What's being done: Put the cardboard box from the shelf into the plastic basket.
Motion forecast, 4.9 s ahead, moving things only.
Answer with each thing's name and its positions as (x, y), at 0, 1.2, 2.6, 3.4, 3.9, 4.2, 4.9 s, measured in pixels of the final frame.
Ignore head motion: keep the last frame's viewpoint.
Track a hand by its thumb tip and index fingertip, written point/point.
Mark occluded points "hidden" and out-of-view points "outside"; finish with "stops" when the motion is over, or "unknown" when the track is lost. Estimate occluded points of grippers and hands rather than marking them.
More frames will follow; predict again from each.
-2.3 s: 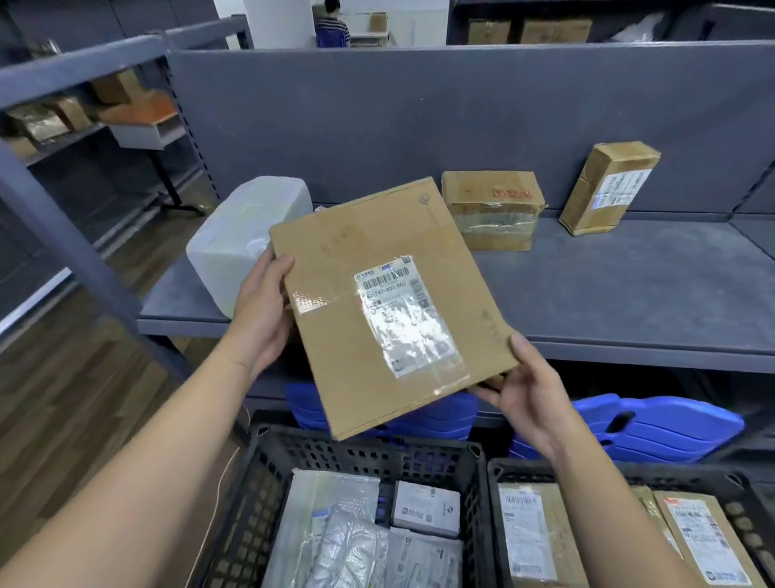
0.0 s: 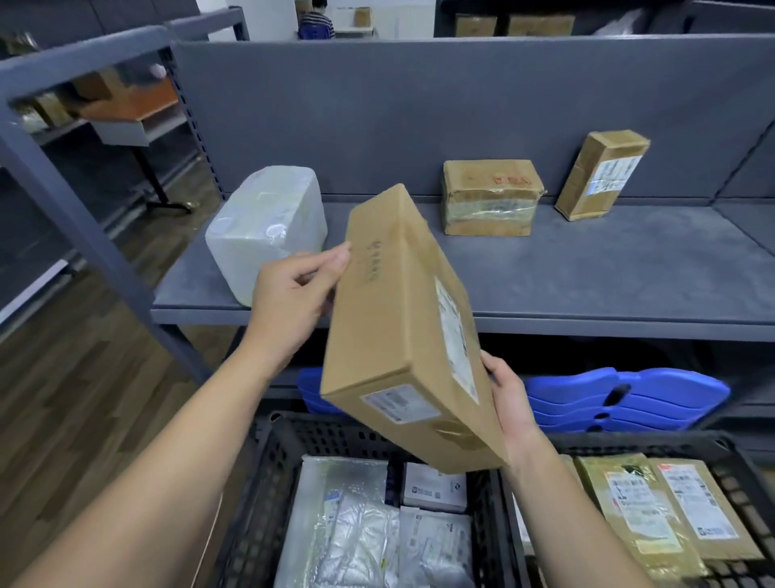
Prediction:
large flat cardboard box: (409, 333) (402, 354) (338, 422) (323, 518) (325, 513) stops
left hand: (343, 251)/(355, 236) (290, 327)/(331, 369) (282, 423)/(289, 390) (314, 585)/(284, 481) (317, 581)/(313, 483) outside/(310, 488) (289, 586)/(322, 490)
right hand: (474, 352)/(445, 358) (518, 314)/(486, 328) (402, 431)/(401, 410) (360, 527)/(377, 485) (361, 533)/(378, 489) (329, 575)/(354, 486) (330, 570)/(355, 485)

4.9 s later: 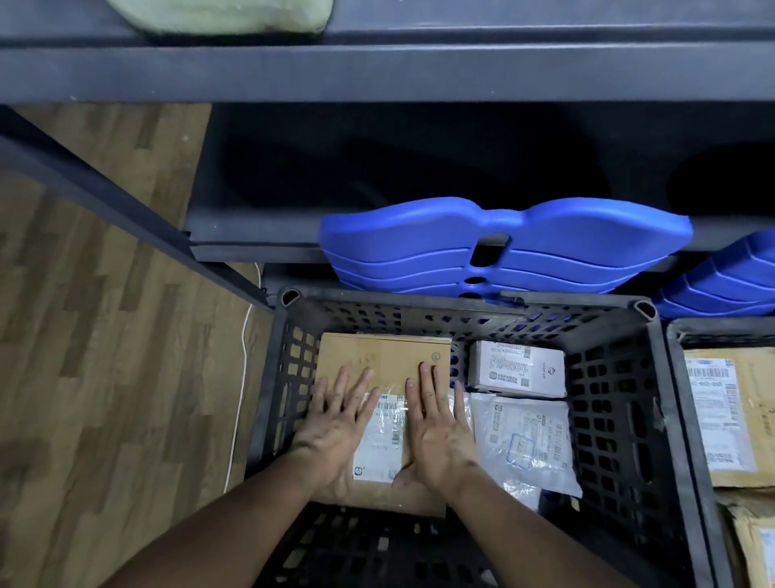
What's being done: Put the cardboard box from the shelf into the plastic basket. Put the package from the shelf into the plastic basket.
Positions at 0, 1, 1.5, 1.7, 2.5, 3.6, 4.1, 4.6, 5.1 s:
large flat cardboard box: (381, 421) (370, 465) stops
white foam-wrapped package: (224, 15) (224, 15) (224, 15) (224, 15) outside outside outside outside outside
left hand: (342, 494)/(369, 381) (379, 464)/(348, 389) (368, 412)/(313, 304) (356, 399)/(303, 263) unknown
right hand: (392, 476)/(415, 376) (409, 464)/(422, 383) (443, 430)/(474, 324) (444, 383)/(492, 283) outside unknown

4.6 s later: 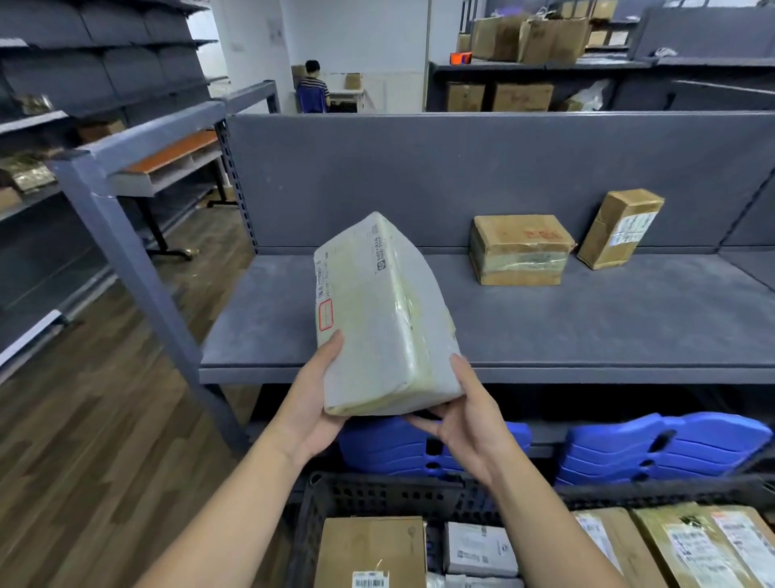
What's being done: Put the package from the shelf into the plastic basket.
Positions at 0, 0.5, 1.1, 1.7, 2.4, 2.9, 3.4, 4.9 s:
white foam-wrapped package: (383, 320) (383, 319) (421, 352) (372, 348) (326, 382) (398, 339) (390, 337) (401, 352)
left hand: (347, 335)/(367, 330) (365, 340)/(366, 319) (332, 336)/(326, 327) (280, 343)/(320, 338) (243, 315)/(293, 337) (320, 346)/(311, 318) (335, 335)/(300, 312) (321, 332)/(337, 338)
right hand: (447, 356)/(435, 344) (436, 352)/(428, 327) (480, 371)/(404, 372) (498, 341)/(455, 336) (394, 469)/(441, 332) (439, 407)/(449, 369) (454, 388)/(450, 373) (461, 360)/(451, 340)

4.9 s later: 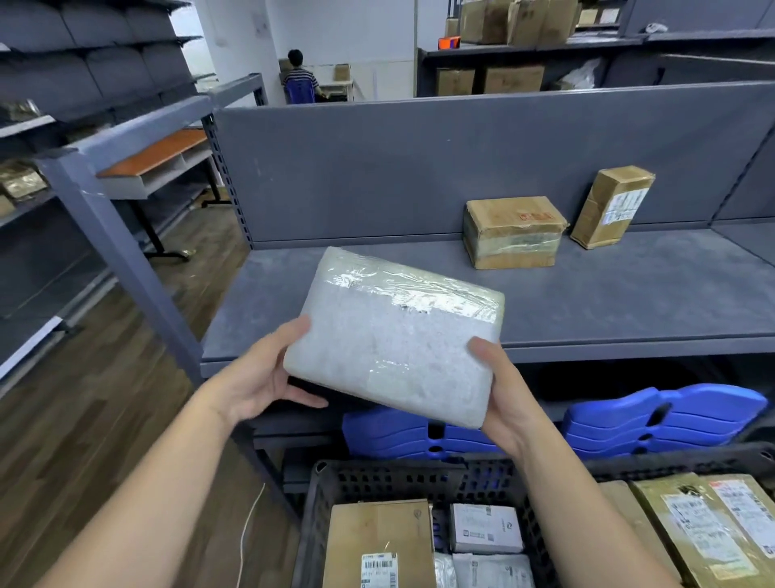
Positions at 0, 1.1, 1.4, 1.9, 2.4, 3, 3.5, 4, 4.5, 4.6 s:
white foam-wrapped package: (397, 336) (411, 296) (411, 301) (396, 332) (406, 296) (398, 320) (387, 420) (392, 486) (381, 504) (381, 505)
left hand: (317, 318)/(333, 325) (388, 345)/(344, 303) (299, 230)/(320, 244) (347, 260)/(348, 251) (445, 338)/(366, 265) (312, 310)/(309, 322) (344, 435)/(331, 415) (360, 498)/(345, 450) (356, 532)/(336, 496) (354, 533)/(344, 506)
right hand: (454, 338)/(446, 322) (412, 308)/(493, 295) (389, 403)/(468, 336) (382, 423)/(456, 375) (388, 410)/(483, 346) (472, 356)/(465, 338) (449, 412)/(442, 398) (435, 477)/(432, 470) (415, 509)/(417, 489) (418, 510)/(426, 481)

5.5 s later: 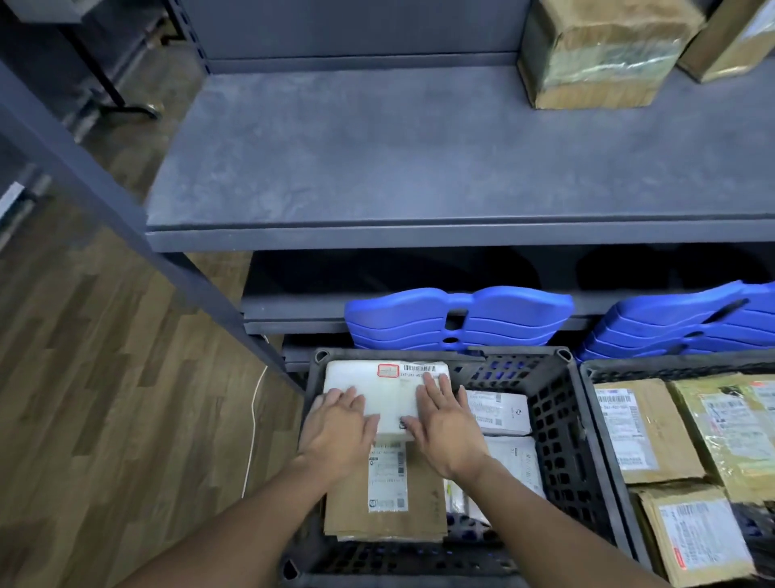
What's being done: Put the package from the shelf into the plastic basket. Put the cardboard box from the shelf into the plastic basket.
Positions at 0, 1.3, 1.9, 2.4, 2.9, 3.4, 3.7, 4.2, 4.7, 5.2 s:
white foam-wrapped package: (386, 394) (403, 404) stops
taped cardboard box with red stamp: (605, 52) (605, 52) (607, 40) (617, 78) (702, 159) (732, 151) (769, 211) (751, 221) (716, 217) (721, 199)
left hand: (379, 408)/(361, 388) (612, 265)/(586, 265) (581, 4)/(553, 34) (570, 48)/(593, 48) (674, 52)/(656, 92) outside/(648, 193) outside/(695, 286) outside/(658, 289) (765, 334)/(647, 287) outside/(668, 277)
right hand: (408, 411)/(421, 379) (685, 263)/(664, 252) (698, 14)/(660, 41) (701, 144)/(745, 49) outside outside outside outside outside outside

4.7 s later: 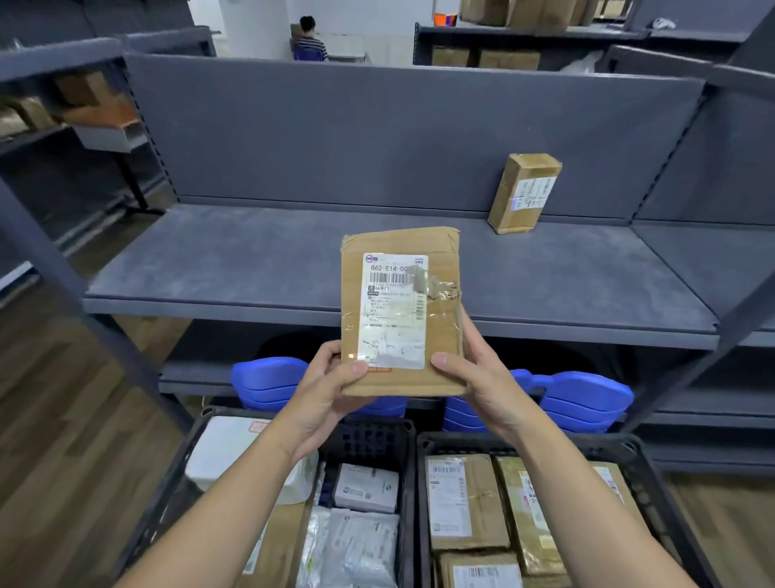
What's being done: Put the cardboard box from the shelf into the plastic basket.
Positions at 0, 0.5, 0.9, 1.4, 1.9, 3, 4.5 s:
taped cardboard box with red stamp: (401, 312) (413, 301) (453, 303) (447, 309) (441, 316) (453, 344) (452, 315)
left hand: (368, 370)/(363, 351) (387, 360)/(372, 345) (352, 328)/(361, 322) (384, 307)/(393, 313) (404, 295)/(403, 298) (392, 357)/(414, 316) (413, 340)/(403, 314)
right hand: (425, 360)/(439, 298) (441, 360)/(450, 308) (480, 332)/(429, 334) unknown

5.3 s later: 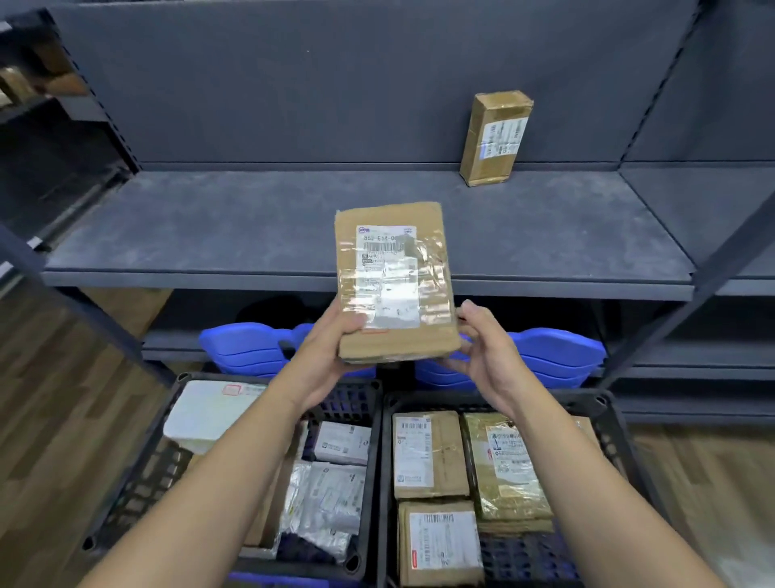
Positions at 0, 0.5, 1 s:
taped cardboard box with red stamp: (395, 282) (414, 303) (419, 327)
left hand: (371, 320)/(377, 295) (377, 361)/(370, 293) (394, 341)/(389, 309)
right hand: (458, 307)/(446, 312) (445, 348)/(446, 286) (450, 358)/(450, 315)

